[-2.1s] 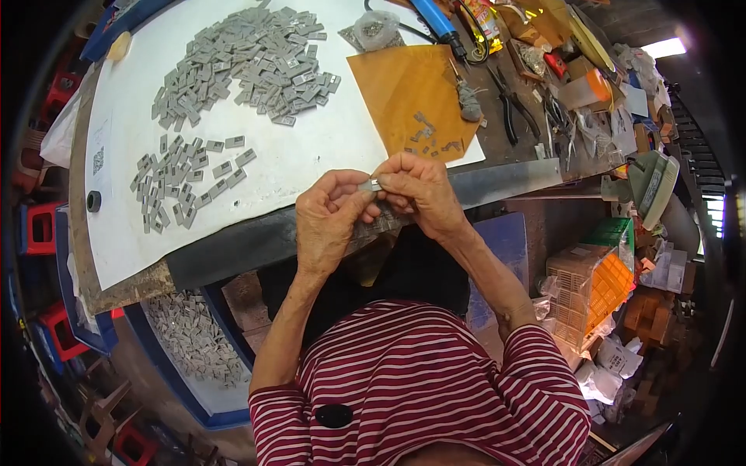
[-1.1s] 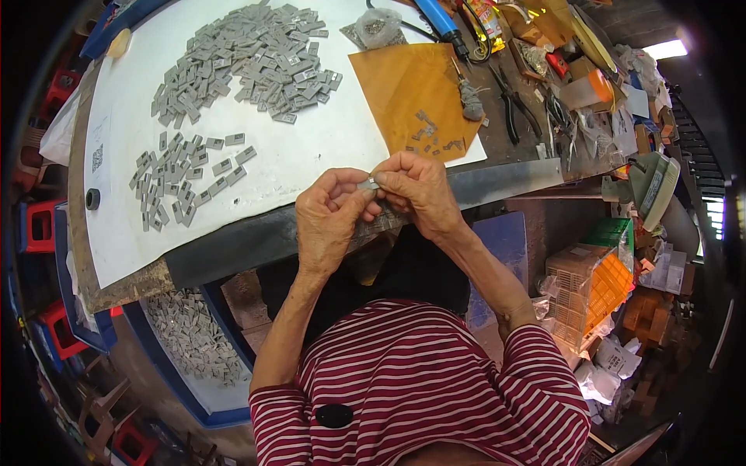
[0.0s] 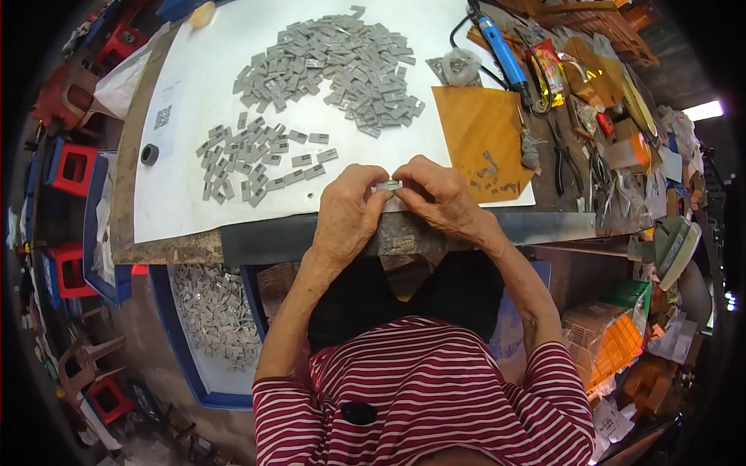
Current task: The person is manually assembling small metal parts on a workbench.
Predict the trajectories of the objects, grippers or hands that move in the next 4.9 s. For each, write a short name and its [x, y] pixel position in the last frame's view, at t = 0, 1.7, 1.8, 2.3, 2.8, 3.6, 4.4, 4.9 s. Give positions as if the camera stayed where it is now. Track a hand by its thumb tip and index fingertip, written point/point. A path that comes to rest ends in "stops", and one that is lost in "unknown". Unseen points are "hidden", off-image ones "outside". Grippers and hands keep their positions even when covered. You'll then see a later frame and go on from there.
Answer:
small gray rectangular plate: [388, 185] [321, 176] stops
small gray rectangular plate: hidden hidden hidden hidden [408, 130] [409, 180] [412, 189] [422, 185]
left hand: [384, 193]/[382, 178] [318, 186]/[313, 179] [317, 186]/[312, 179] [336, 180]/[333, 170] [379, 167]/[380, 152] [410, 180]/[410, 172] [414, 193]/[415, 175] [427, 181]/[425, 173]
right hand: [403, 191]/[400, 179] [331, 155]/[338, 149] [325, 155]/[332, 149] [418, 119]/[415, 115] [423, 136]/[417, 123] [500, 165]/[498, 160] [488, 152]/[492, 152] [473, 166]/[474, 170]

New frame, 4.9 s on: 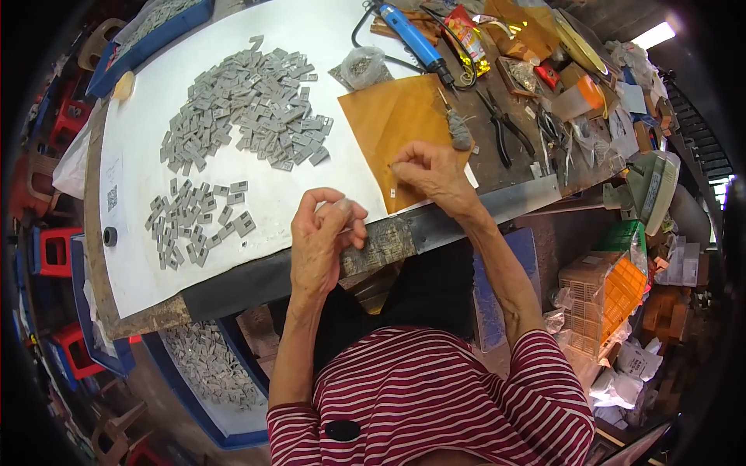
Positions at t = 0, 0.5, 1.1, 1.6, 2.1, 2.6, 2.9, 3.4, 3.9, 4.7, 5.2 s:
small gray rectangular plate: [343, 206] [353, 202] [360, 205] [359, 211] [358, 217] [357, 223] [357, 227] [369, 230] [373, 232] [371, 229] [366, 231]
tiny metal clip: [390, 165] [367, 198] [363, 203] [370, 210] [370, 217] [372, 204] [371, 209] [376, 224] [380, 223] [372, 225] [367, 229]
left hand: [345, 202]/[344, 192] [361, 198]/[364, 195] [354, 197]/[356, 201] [359, 207]/[364, 219] [360, 213]/[364, 224] [353, 218]/[366, 204] [356, 226]/[365, 208] [367, 231]/[373, 217] [368, 231]/[376, 224] [364, 227]/[371, 217] [361, 228]/[365, 218]
right hand: [398, 168]/[400, 171] [378, 196]/[374, 202] [371, 198]/[368, 205] [377, 201]/[376, 209] [375, 206]/[380, 217] [378, 196]/[379, 208] [378, 203]/[380, 212] [382, 218]/[384, 224] [385, 222]/[390, 228] [378, 223]/[375, 226] [375, 226]/[372, 230]

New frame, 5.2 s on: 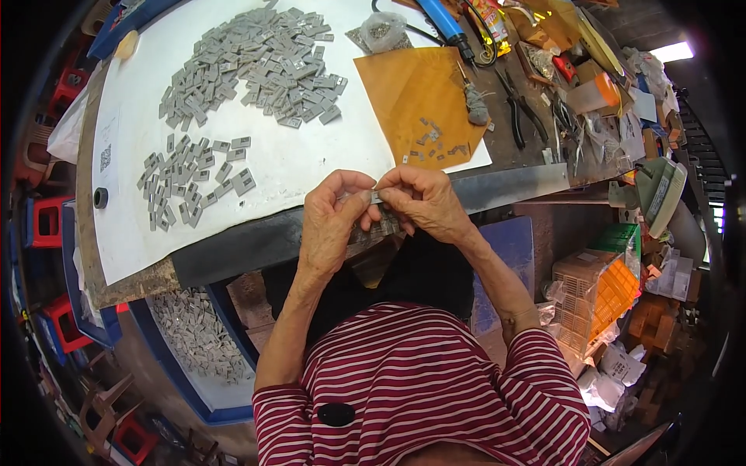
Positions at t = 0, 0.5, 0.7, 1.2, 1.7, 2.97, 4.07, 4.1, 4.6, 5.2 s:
small gray rectangular plate: [374, 197] [367, 190] [363, 191] [359, 192] [356, 191] [249, 186] [261, 165] stops
small gray rectangular plate: hidden hidden hidden [331, 114] [331, 114] [275, 159] [339, 164] [344, 168] [356, 179] [341, 181]
left hand: [369, 194]/[374, 184] [368, 199]/[369, 184] [363, 203]/[362, 187] [357, 202]/[354, 186] [352, 200]/[351, 185] [249, 193]/[247, 179] [329, 171]/[325, 141] [333, 175]/[329, 145] [356, 189]/[354, 164] [342, 185]/[333, 164]
right hand: [384, 192]/[380, 197] [378, 183]/[377, 187] [375, 182]/[373, 184] [373, 185]/[365, 185] [372, 184]/[364, 185] [289, 162]/[288, 153] [358, 167]/[350, 151] [360, 172]/[352, 156] [420, 133]/[417, 127] [429, 121]/[432, 119]

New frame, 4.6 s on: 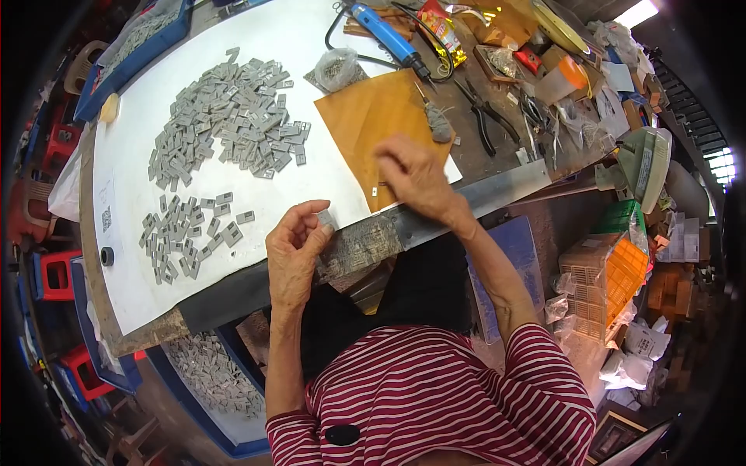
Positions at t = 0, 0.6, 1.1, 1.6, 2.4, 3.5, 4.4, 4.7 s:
tiny metal clip: hidden hidden hidden [389, 143] [358, 173] [327, 218] [337, 219] [336, 221]
left hand: [331, 228]/[325, 204] [317, 225]/[307, 207] [318, 221]/[317, 205] [318, 224]/[319, 207] [320, 223]/[318, 208] [324, 224]/[324, 201] [325, 224]/[327, 220] [323, 223]/[329, 219]
right hand: [383, 163]/[380, 157] [394, 147]/[397, 145] [393, 148]/[395, 145] [395, 143]/[394, 139] [364, 170]/[361, 165] [335, 218]/[330, 214] [345, 219]/[341, 213] [342, 219]/[340, 214]

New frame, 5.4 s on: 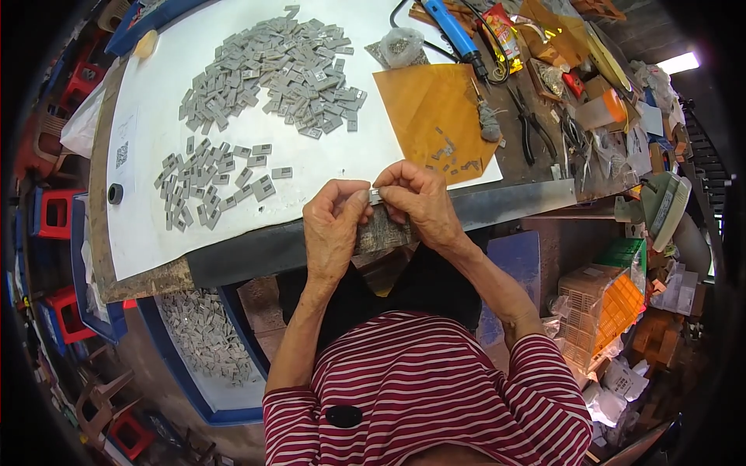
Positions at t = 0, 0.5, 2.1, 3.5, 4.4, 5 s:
small gray rectangular plate: [374, 197] [371, 198] [369, 198] [310, 185] [288, 191] [279, 189]
left hand: [364, 192]/[369, 190] [369, 203]/[368, 191] [365, 207]/[362, 191] [298, 202]/[294, 179] [273, 199]/[269, 181] [268, 200]/[263, 183]
right hand: [382, 192]/[378, 189] [382, 189]/[378, 187] [381, 190]/[377, 189] [325, 189]/[320, 177] [308, 189]/[299, 164] [300, 180]/[292, 161]

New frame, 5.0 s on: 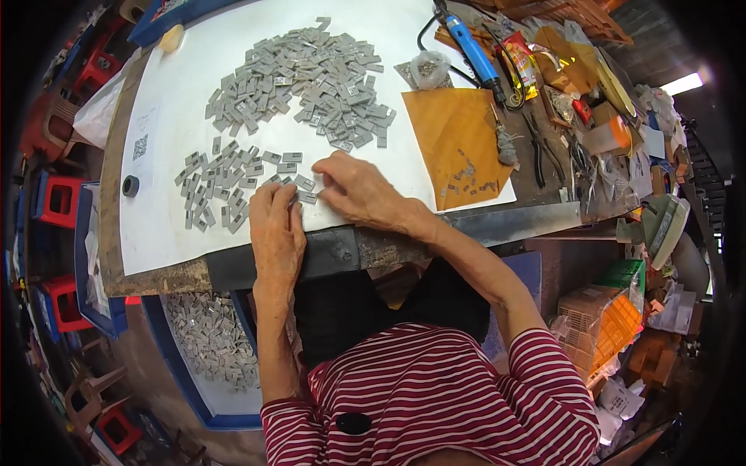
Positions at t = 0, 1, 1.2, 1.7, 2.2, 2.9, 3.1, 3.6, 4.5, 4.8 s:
small gray rectangular plate: [381, 139] [385, 145] [384, 154] [380, 166] [389, 177] [395, 185] [394, 187] [398, 192] [409, 189] [413, 188]
left hand: [295, 207]/[292, 190] [360, 187]/[366, 171] [357, 185]/[363, 170] [374, 178]/[371, 165] [376, 185]/[381, 175] [385, 193]/[387, 179] [383, 196]/[387, 181] [386, 195]/[388, 187] [401, 194]/[405, 185] [407, 194]/[411, 187]
right hand: [328, 190]/[321, 171] [395, 155]/[390, 137] [398, 158]/[388, 143] [435, 177]/[432, 170] [478, 176]/[479, 171] [474, 166]/[475, 163] [472, 167]/[473, 163] [471, 168]/[474, 161] [470, 167]/[473, 164] [473, 157]/[472, 158]

